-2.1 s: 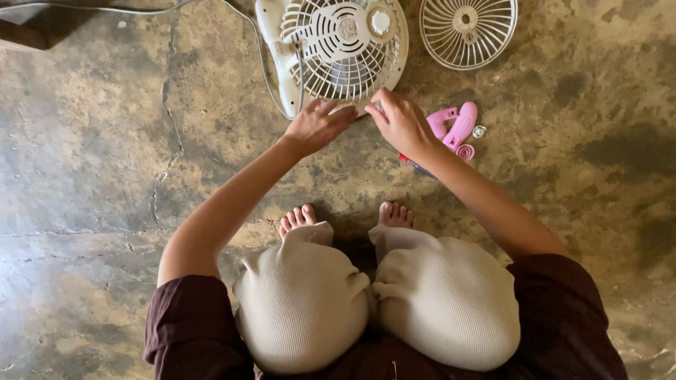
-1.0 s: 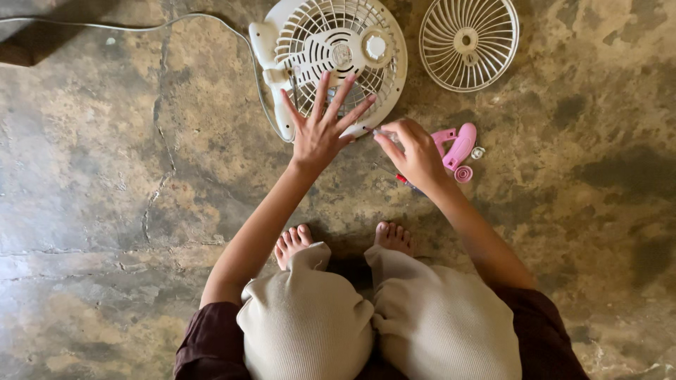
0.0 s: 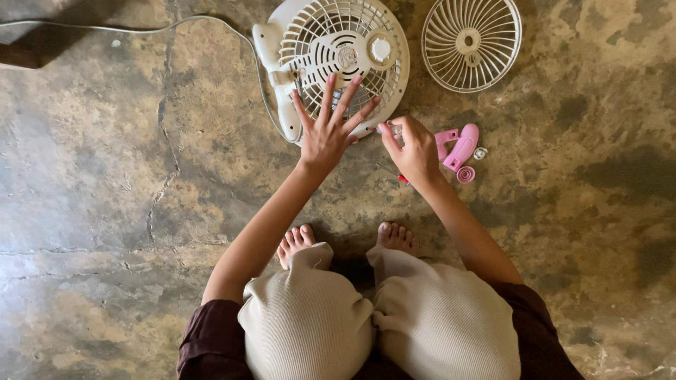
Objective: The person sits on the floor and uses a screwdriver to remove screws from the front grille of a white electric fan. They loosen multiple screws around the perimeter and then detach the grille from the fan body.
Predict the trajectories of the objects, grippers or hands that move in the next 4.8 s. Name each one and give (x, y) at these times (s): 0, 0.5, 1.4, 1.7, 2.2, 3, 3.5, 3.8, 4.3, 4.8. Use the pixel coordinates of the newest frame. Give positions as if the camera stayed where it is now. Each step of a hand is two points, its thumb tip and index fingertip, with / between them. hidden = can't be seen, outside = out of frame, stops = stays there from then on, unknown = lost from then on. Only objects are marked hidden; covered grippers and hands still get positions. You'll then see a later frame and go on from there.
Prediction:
white electric fan: (336, 66) (336, 69) (333, 74) (332, 79) (333, 83) (334, 74) (334, 67) (336, 65) (337, 66) (340, 69)
purple-handled screwdriver: (404, 178) (404, 178) (404, 178) (404, 178) (404, 178) (404, 178) (404, 178) (404, 178) (412, 183) (433, 131)
clear-handled red screwdriver: (389, 130) (386, 123) (384, 128) (380, 133) hidden hidden (431, 122) (420, 146) (422, 160) (422, 160)
left hand: (356, 144)/(380, 99) (360, 146)/(380, 101) (371, 138)/(373, 128) (374, 141)/(365, 130) (378, 146)/(375, 132) (376, 146)/(366, 133) (357, 145)/(364, 90) stops
right hand: (382, 127)/(391, 126) (373, 123)/(383, 128) (373, 135)/(381, 127) (372, 143)/(377, 130) (381, 142)/(384, 132) (380, 140)/(383, 132) (440, 139)/(443, 124) (426, 163)/(430, 152) (413, 195)/(424, 183) (442, 135)/(443, 133)

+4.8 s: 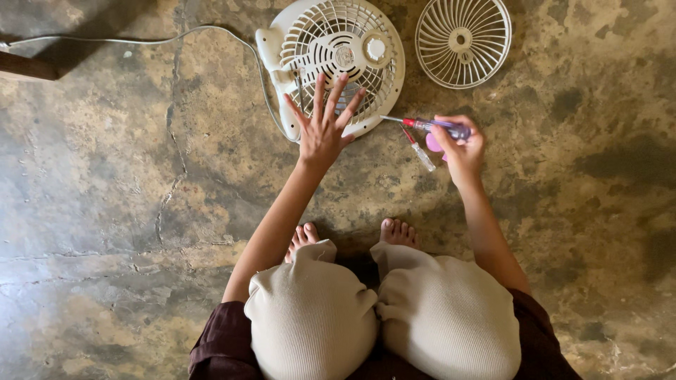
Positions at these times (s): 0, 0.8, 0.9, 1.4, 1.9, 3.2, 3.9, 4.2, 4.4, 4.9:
white electric fan: (335, 68) (336, 66) (335, 65) (336, 65) (335, 68) (335, 79) stops
purple-handled screwdriver: (429, 126) (391, 124) (384, 122) (382, 117) (385, 119) hidden hidden (384, 131) (388, 129) (394, 119)
left hand: (355, 140)/(362, 89) (359, 140)/(365, 90) (360, 139)/(365, 90) (358, 141)/(365, 91) (368, 135)/(367, 116) (377, 139)/(371, 132) (376, 145)/(372, 138) (383, 141)/(368, 131) (387, 135)/(371, 128) (386, 141)/(377, 126)
right hand: (436, 126)/(437, 125) (377, 117)/(389, 125) (371, 117)/(384, 124) (368, 116)/(379, 118) (368, 119)/(383, 117) (371, 114)/(393, 134) (372, 113)/(393, 138) (376, 108)/(379, 136) (411, 107)/(399, 110) (382, 98)/(392, 115)

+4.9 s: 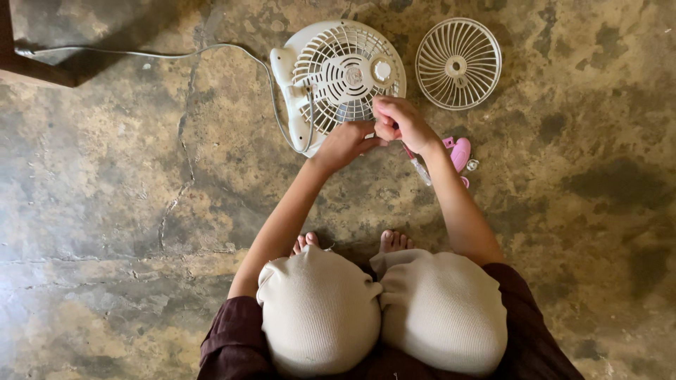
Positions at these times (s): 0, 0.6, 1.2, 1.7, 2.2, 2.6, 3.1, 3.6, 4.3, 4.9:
purple-handled screwdriver: (393, 127) (377, 138) (379, 137) hidden hidden hidden hidden hidden hidden hidden
left hand: (386, 147)/(377, 134) (387, 145)/(369, 129) (387, 141)/(372, 130) (387, 143)/(387, 119) (375, 142)/(366, 121) (381, 139)/(373, 115) (376, 145)/(369, 135) (378, 142)/(372, 120) (382, 139)/(366, 112) (374, 147)/(366, 97)
right hand: (382, 104)/(392, 119) (393, 103)/(390, 119) (379, 108)/(386, 113) (375, 133)/(381, 119) (373, 140)/(364, 117) (374, 129)/(381, 122) (385, 134)/(365, 122) (373, 132)/(377, 118) (374, 127)/(378, 111) (394, 132)/(370, 140)

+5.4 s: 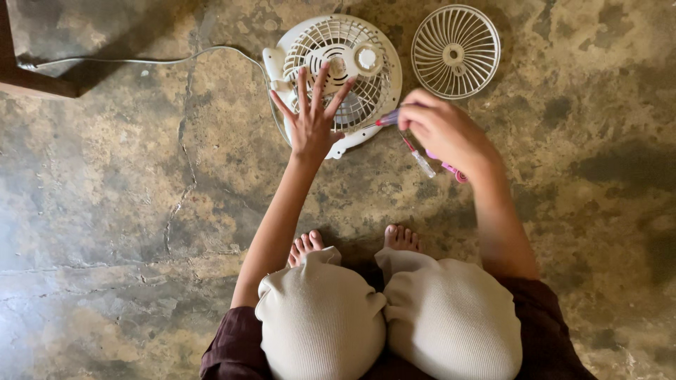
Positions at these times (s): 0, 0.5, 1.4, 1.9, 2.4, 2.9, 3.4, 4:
purple-handled screwdriver: (391, 118) (413, 132) (395, 88) (391, 89) (389, 83) (402, 143) (388, 166) (396, 168)
left hand: (345, 138)/(351, 79) (347, 138)/(360, 82) (348, 136)/(361, 83) (348, 136)/(362, 83) (346, 133)/(362, 82) (360, 114)/(353, 71) (275, 120)/(272, 128) (303, 97)/(293, 97)
right hand: (406, 125)/(404, 128) (429, 150)/(430, 153) (409, 124)/(412, 115) (401, 124)/(405, 116) (395, 123)/(399, 113) (407, 132)/(411, 131) (393, 145)/(399, 132) (383, 118)/(390, 114)

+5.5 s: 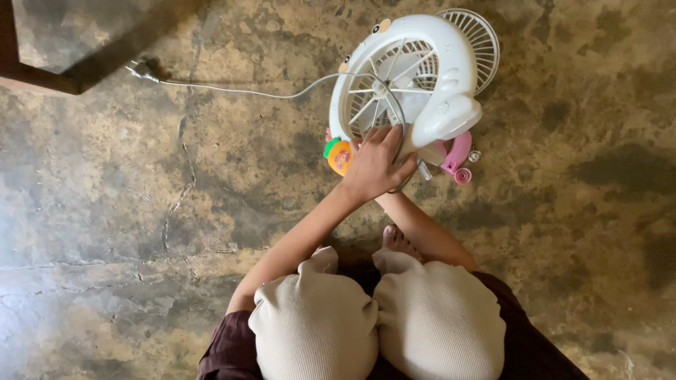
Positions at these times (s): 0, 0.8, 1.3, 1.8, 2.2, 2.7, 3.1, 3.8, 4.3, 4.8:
white electric fan: (404, 93) (396, 96) (367, 63) (311, 72) (281, 90) (260, 114) (262, 113) (276, 117) (302, 117) (333, 120)
left hand: (410, 161)/(398, 138) (416, 154)/(402, 132) (339, 102)/(342, 83) (273, 113)/(284, 90) (230, 114)/(251, 101) (213, 142)/(232, 136) (213, 143)/(237, 131) (226, 150)/(247, 137) (252, 147)/(276, 138) (286, 142)/(304, 139)
right hand: (374, 141)/(345, 125) (360, 140)/(342, 136) (363, 104)/(348, 107) (348, 115)/(340, 111) (351, 116)/(343, 109) (346, 119)/(342, 109) (341, 108)/(342, 105) (354, 100)/(362, 94) (417, 106)/(417, 103) (436, 132)/(437, 128)

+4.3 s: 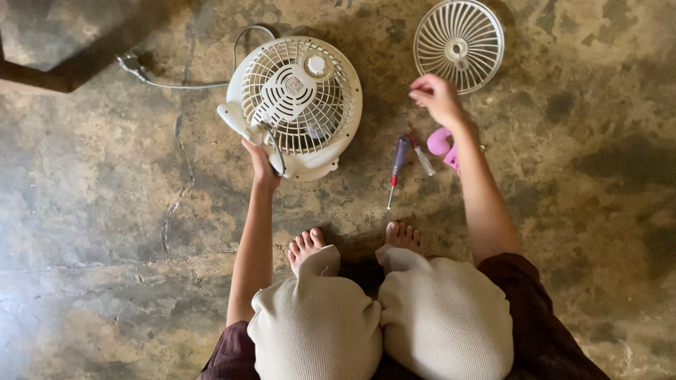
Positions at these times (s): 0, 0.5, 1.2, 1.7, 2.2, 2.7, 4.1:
white electric fan: (294, 107) (326, 109) (325, 110) (329, 110) (327, 109) (330, 108) (331, 104)
purple-handled screwdriver: (397, 168) (397, 168) (397, 168) (393, 170) (409, 152) (382, 158) (370, 164)
left hand: (242, 140)/(267, 129) (278, 134)/(296, 130) (272, 136)/(278, 130) (277, 145)/(277, 137) (352, 188)/(344, 153) (350, 182)/(349, 154) (351, 180)/(352, 152)
right hand: (412, 94)/(412, 91) (432, 121)/(433, 117) (432, 131)/(427, 129) (389, 154)/(405, 141) (418, 141)/(430, 121) (384, 165)/(399, 146) (369, 175)/(365, 157)

